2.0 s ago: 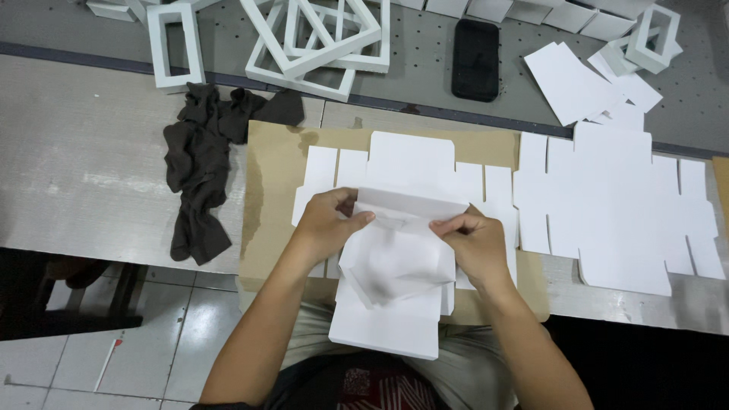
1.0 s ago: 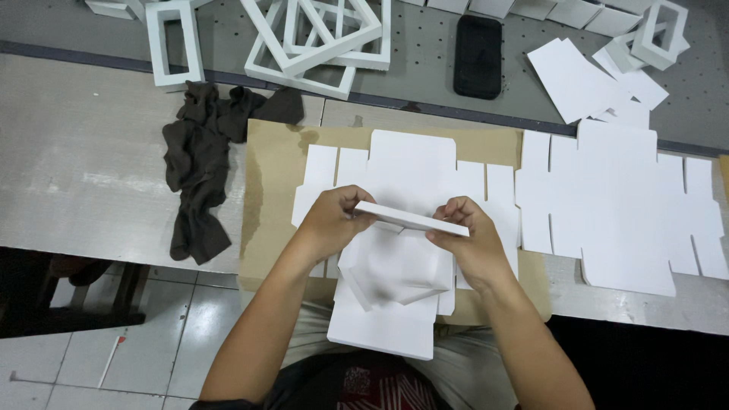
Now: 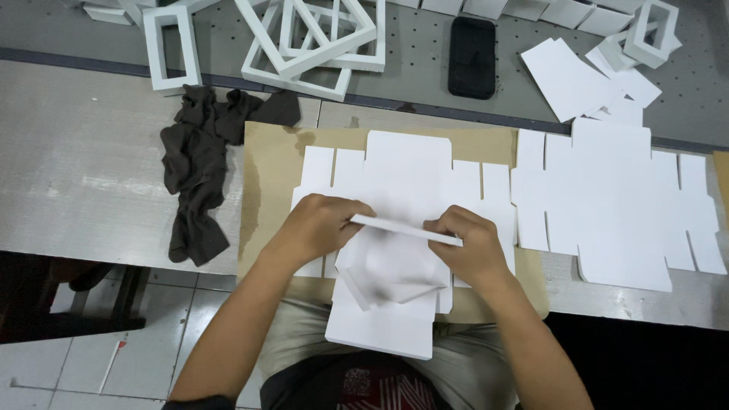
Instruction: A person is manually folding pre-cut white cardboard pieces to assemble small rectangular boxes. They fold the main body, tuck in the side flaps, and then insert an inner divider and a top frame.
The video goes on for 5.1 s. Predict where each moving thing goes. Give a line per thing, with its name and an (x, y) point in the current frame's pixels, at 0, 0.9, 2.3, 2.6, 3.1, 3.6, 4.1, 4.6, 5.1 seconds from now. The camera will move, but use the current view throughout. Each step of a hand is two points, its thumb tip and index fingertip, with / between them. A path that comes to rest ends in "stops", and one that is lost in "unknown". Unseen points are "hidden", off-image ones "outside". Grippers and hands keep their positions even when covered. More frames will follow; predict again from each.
white folding cardboard box: (392, 264) (391, 268) (396, 271) (397, 272) (398, 271) (404, 266) (402, 275) stops
left hand: (353, 221)/(370, 208) (361, 229)/(375, 214) (349, 239)/(355, 214) (358, 234)/(365, 219) (385, 264)/(378, 196) (356, 240)/(350, 192) (369, 226)/(363, 224) (371, 230)/(373, 211) (359, 233)/(382, 230)
right hand: (424, 237)/(434, 236) (435, 247)/(425, 225) (419, 264)/(402, 218) (404, 271)/(398, 219) (421, 268)/(403, 217) (437, 228)/(440, 201) (430, 238)/(439, 214) (429, 241)/(436, 227) (436, 248)/(438, 240)

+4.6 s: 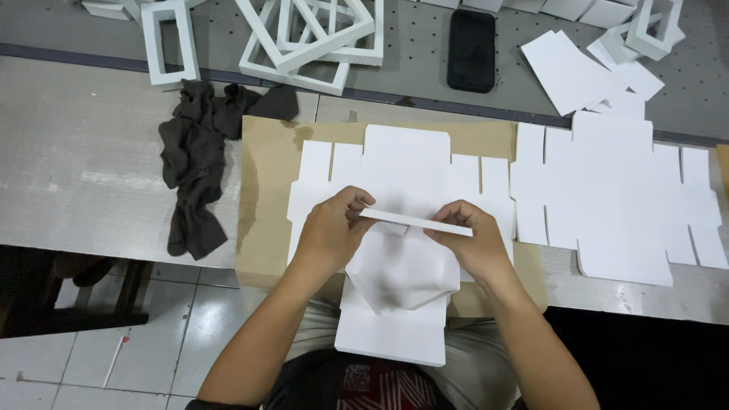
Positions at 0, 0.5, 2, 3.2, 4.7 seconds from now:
white folding cardboard box: (400, 271) (399, 273) (399, 271) (405, 251) (414, 244)
left hand: (367, 224)/(369, 205) (355, 227)/(378, 224) (357, 220)/(363, 230) (389, 218)/(391, 221) (359, 221)/(371, 203)
right hand: (427, 236)/(434, 221) (433, 243)/(435, 234) (449, 245)/(430, 230) (432, 237)/(452, 181) (461, 207)/(462, 187)

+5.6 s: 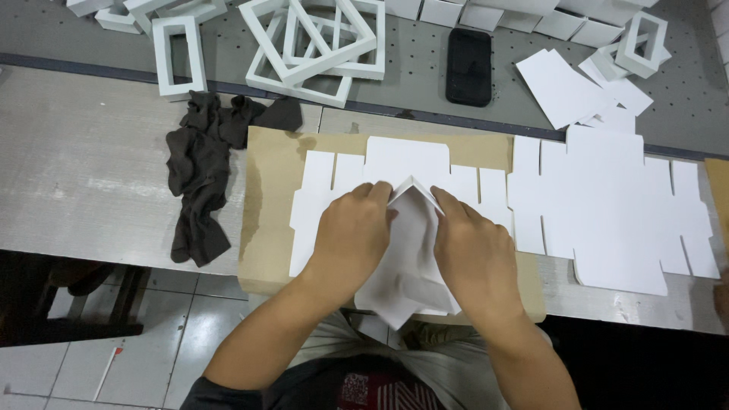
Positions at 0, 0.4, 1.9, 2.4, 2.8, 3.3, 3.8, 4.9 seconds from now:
white folding cardboard box: (408, 251) (409, 251) (403, 264) (400, 268) (400, 268) (406, 281) (389, 195) (408, 235)
left hand: (383, 213)/(383, 197) (383, 215)/(384, 204) (384, 216)/(384, 205) (381, 219)/(380, 214) (379, 212)/(396, 202) (382, 255)/(402, 221) (392, 234)/(311, 203) (373, 213)/(375, 217)
right hand: (452, 215)/(437, 195) (451, 220)/(438, 200) (442, 236)/(426, 214) (441, 234)/(420, 215) (438, 237)/(415, 215) (424, 244)/(409, 242) (435, 226)/(449, 202) (439, 232)/(436, 234)

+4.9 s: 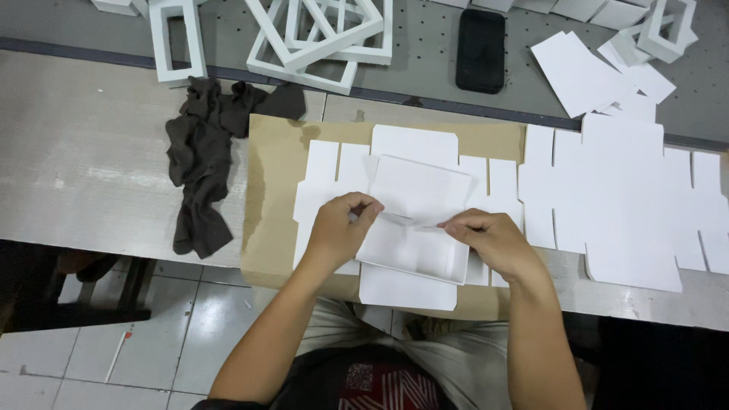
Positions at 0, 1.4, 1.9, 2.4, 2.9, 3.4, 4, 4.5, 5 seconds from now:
white folding cardboard box: (415, 228) (412, 244) (412, 243) (414, 248) (414, 249) (414, 252) (417, 239) (412, 239) (412, 243)
left hand: (379, 205)/(381, 209) (371, 212)/(373, 208) (376, 212)/(376, 199) (365, 222)/(380, 216) (372, 223)/(382, 207) (379, 216)/(383, 223) (399, 223)/(402, 223) (392, 223)/(390, 224) (389, 226)/(391, 224)
right hand: (447, 225)/(443, 227) (443, 234)/(453, 227) (445, 233)/(457, 238) (442, 270)/(449, 247) (454, 246)/(445, 222) (459, 238)/(447, 225) (445, 232)/(464, 188) (455, 223)/(449, 187) (453, 219)/(444, 192)

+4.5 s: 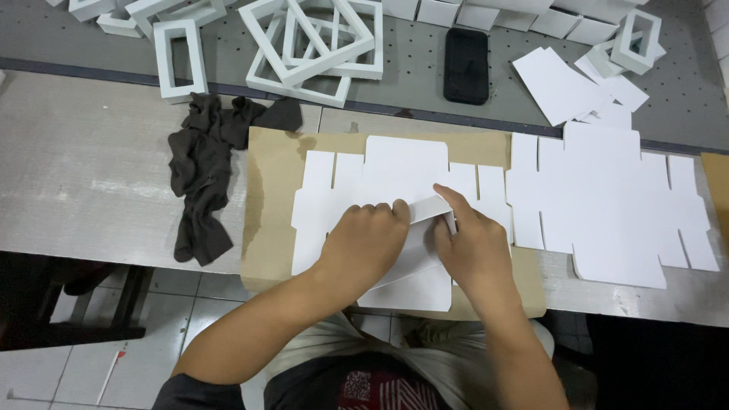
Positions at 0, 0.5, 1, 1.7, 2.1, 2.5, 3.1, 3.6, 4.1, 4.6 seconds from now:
white folding cardboard box: (406, 241) (405, 245) (395, 246) (402, 246) (402, 248) (401, 249) (402, 255) (401, 218) stops
left hand: (386, 226)/(384, 227) (383, 229)/(384, 227) (363, 223)/(367, 221) (370, 214)/(378, 206) (369, 208)/(376, 206) (376, 215)/(376, 210) (371, 216)/(386, 206) (357, 203)/(359, 173) (357, 194)/(365, 189) (356, 192)/(361, 196)
right hand: (445, 224)/(439, 190) (443, 221)/(434, 195) (411, 245)/(406, 216) (441, 231)/(428, 212) (438, 238)/(426, 217) (435, 238)/(421, 218) (431, 240)/(416, 226) (430, 264)/(442, 194) (424, 203)/(420, 201) (426, 206)/(422, 203)

